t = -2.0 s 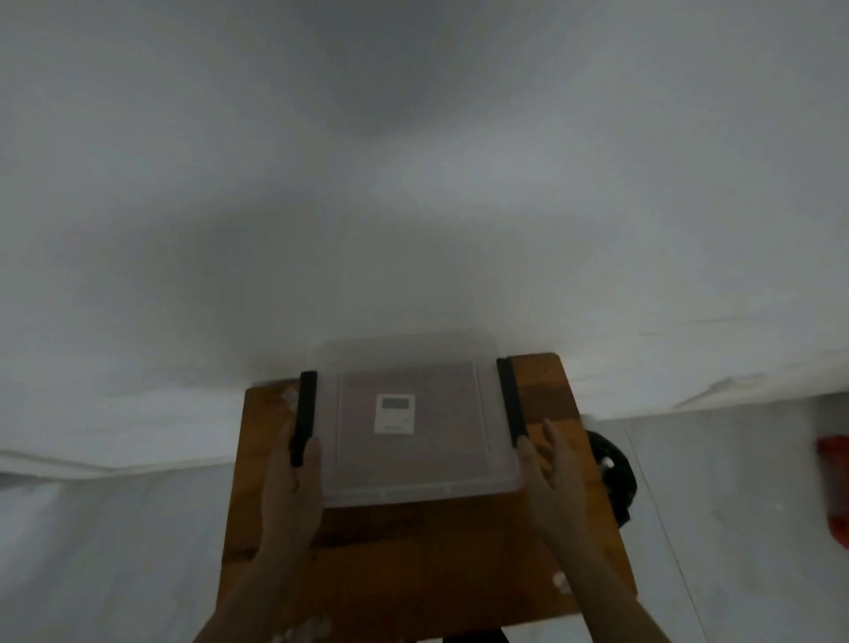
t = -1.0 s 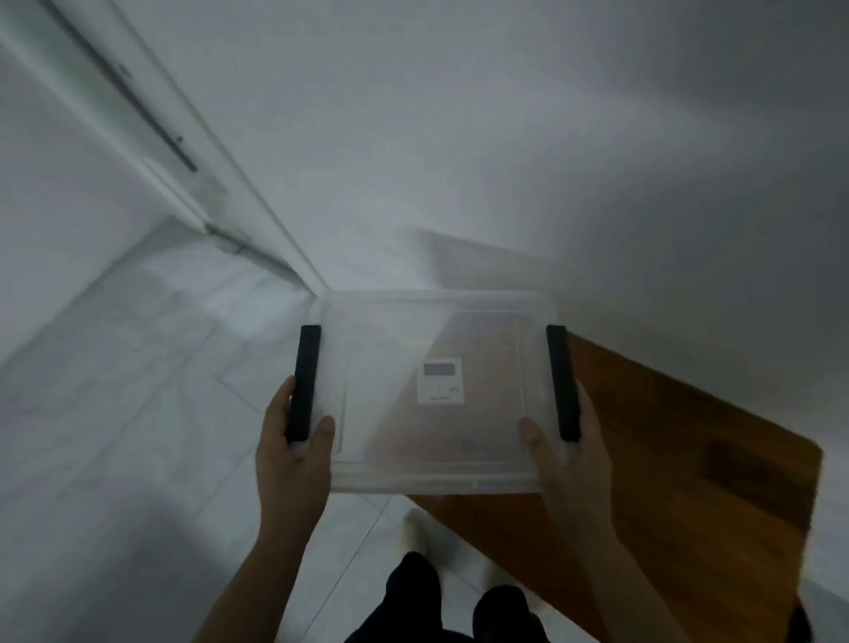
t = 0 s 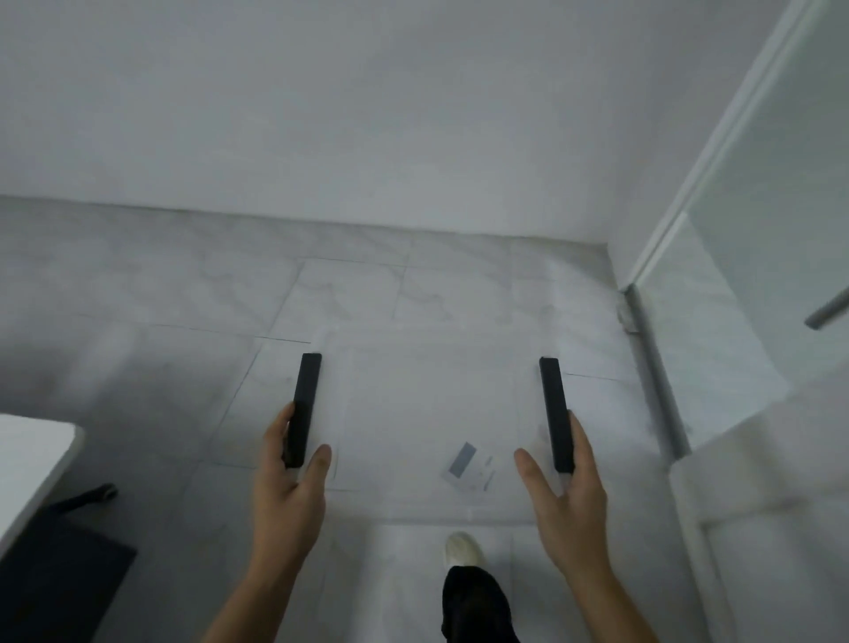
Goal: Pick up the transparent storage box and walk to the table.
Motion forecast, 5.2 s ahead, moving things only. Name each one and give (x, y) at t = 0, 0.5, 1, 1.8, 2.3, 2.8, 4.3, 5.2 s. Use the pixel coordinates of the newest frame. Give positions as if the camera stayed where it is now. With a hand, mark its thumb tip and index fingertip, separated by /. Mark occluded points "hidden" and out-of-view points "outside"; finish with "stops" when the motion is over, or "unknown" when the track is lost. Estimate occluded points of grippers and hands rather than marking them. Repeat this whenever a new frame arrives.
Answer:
transparent storage box with black latches: (428, 430) (212, 231) (82, 152) outside outside outside outside outside
transparent box lid: (428, 422) (208, 224) (77, 146) outside outside outside outside outside
white remote control: (470, 467) (260, 240) (124, 162) outside outside outside outside outside
left hand: (324, 448)/(301, 403) (143, 271)/(96, 260) (22, 178)/outside outside outside outside outside outside
right hand: (518, 456)/(561, 411) (282, 216)/(300, 188) (144, 141)/(158, 120) outside outside outside outside outside

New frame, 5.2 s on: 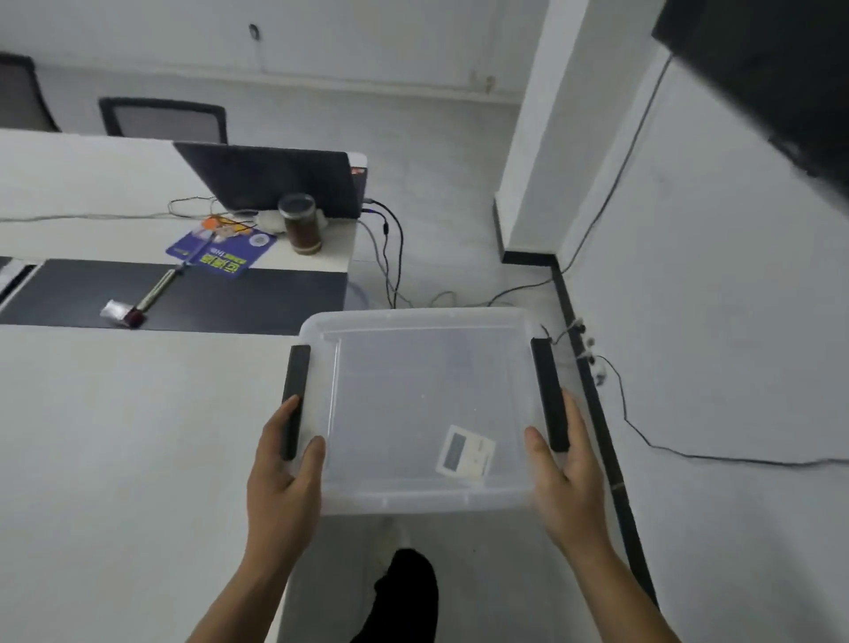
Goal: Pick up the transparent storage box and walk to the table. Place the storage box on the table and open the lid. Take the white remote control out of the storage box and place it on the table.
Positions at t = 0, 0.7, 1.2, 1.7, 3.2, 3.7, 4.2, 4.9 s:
transparent storage box with black latches: (422, 414) (231, 294) (160, 288) (152, 291) (159, 291) stops
transparent box lid: (422, 406) (231, 298) (157, 293) (152, 295) (290, 346) (281, 344) stops
white remote control: (466, 455) (286, 311) (212, 297) (207, 302) stops
left hand: (316, 441)/(296, 399) (171, 346)/(143, 350) (114, 337)/(93, 354) (97, 339)/(86, 358) (264, 390)/(243, 397) (234, 377)/(210, 394) (187, 318)/(179, 338) (185, 321)/(177, 341)
right hand: (535, 432)/(560, 390) (287, 251)/(289, 234) (203, 242)/(205, 232) (194, 238)/(211, 240) (317, 294)/(323, 279) (310, 299)/(312, 283) (187, 272)/(176, 272) (212, 305)/(208, 296)

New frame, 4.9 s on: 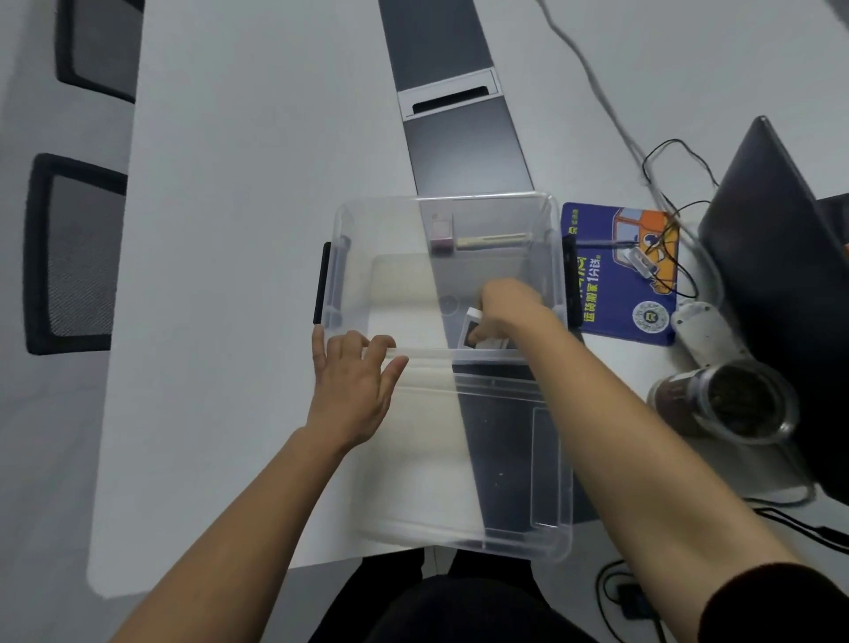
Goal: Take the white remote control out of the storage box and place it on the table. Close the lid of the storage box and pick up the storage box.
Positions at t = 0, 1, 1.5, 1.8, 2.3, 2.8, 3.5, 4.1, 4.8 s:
white remote control: (478, 330) (383, 369) (389, 378) (393, 376) (375, 379) (309, 400) (240, 422) stops
left hand: (396, 357)/(386, 346) (338, 372)/(349, 357) (355, 384)/(356, 361) (367, 372)/(373, 367) (346, 372)/(356, 365) (282, 404)/(290, 390) (226, 437)/(223, 418) (307, 434)/(299, 406) (361, 464)/(332, 440)
right hand: (472, 340)/(491, 321) (441, 372)/(415, 343) (417, 377)/(406, 355) (419, 374)/(411, 351) (388, 365)/(374, 348) (319, 398)/(331, 385) (250, 431)/(261, 411) (413, 408)/(422, 380) (545, 435)/(567, 421)

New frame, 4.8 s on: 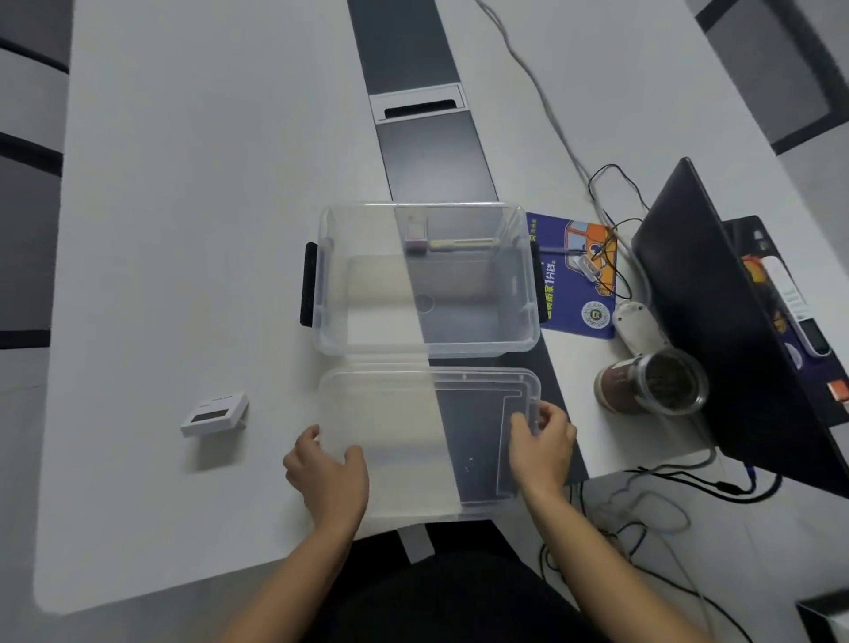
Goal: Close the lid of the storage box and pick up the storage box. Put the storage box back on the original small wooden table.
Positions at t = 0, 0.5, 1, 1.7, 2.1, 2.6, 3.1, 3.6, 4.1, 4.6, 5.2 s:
transparent storage box with black latches: (426, 282) (426, 282) (426, 282) (424, 368) (425, 368) (426, 366) (375, 373) outside outside outside outside
transparent box lid: (428, 441) (429, 304) (424, 276) (424, 364) (426, 364) (426, 361) (374, 368) outside outside outside outside
left hand: (350, 452)/(318, 431) (327, 322)/(294, 279) (340, 295)/(311, 263) (327, 379)/(305, 351) (337, 375)/(286, 364) (367, 386)/(323, 359) (288, 415)/(215, 383) outside outside outside outside
right hand: (516, 416)/(533, 404) (526, 307)/(556, 270) (511, 272)/(536, 243) (520, 368)/(555, 342) (517, 372)/(582, 359) (490, 381)/(534, 362) (459, 369)/(510, 318) (34, 578)/(122, 419) outside outside outside

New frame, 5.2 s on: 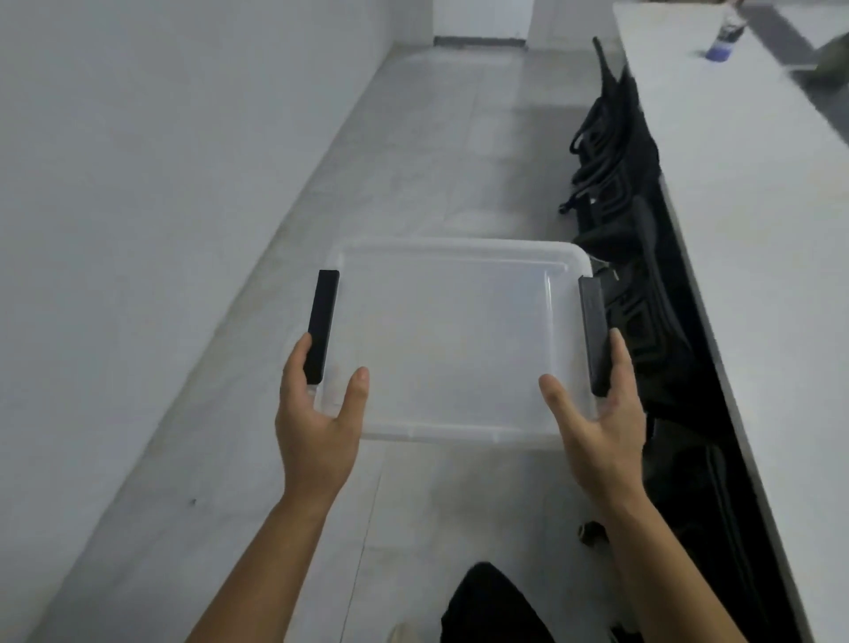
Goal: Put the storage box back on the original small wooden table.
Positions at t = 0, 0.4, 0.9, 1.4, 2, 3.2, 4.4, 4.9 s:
transparent storage box with black latches: (455, 345) (508, 160) (504, 48) outside outside outside outside outside
transparent box lid: (455, 338) (509, 156) (505, 46) outside outside outside outside outside
left hand: (363, 370)/(312, 333) (450, 163)/(420, 140) (466, 56)/(443, 45) outside outside outside outside outside
right hand: (548, 381)/(614, 326) (561, 186)/(609, 166) (542, 58)/(573, 44) outside outside outside outside outside

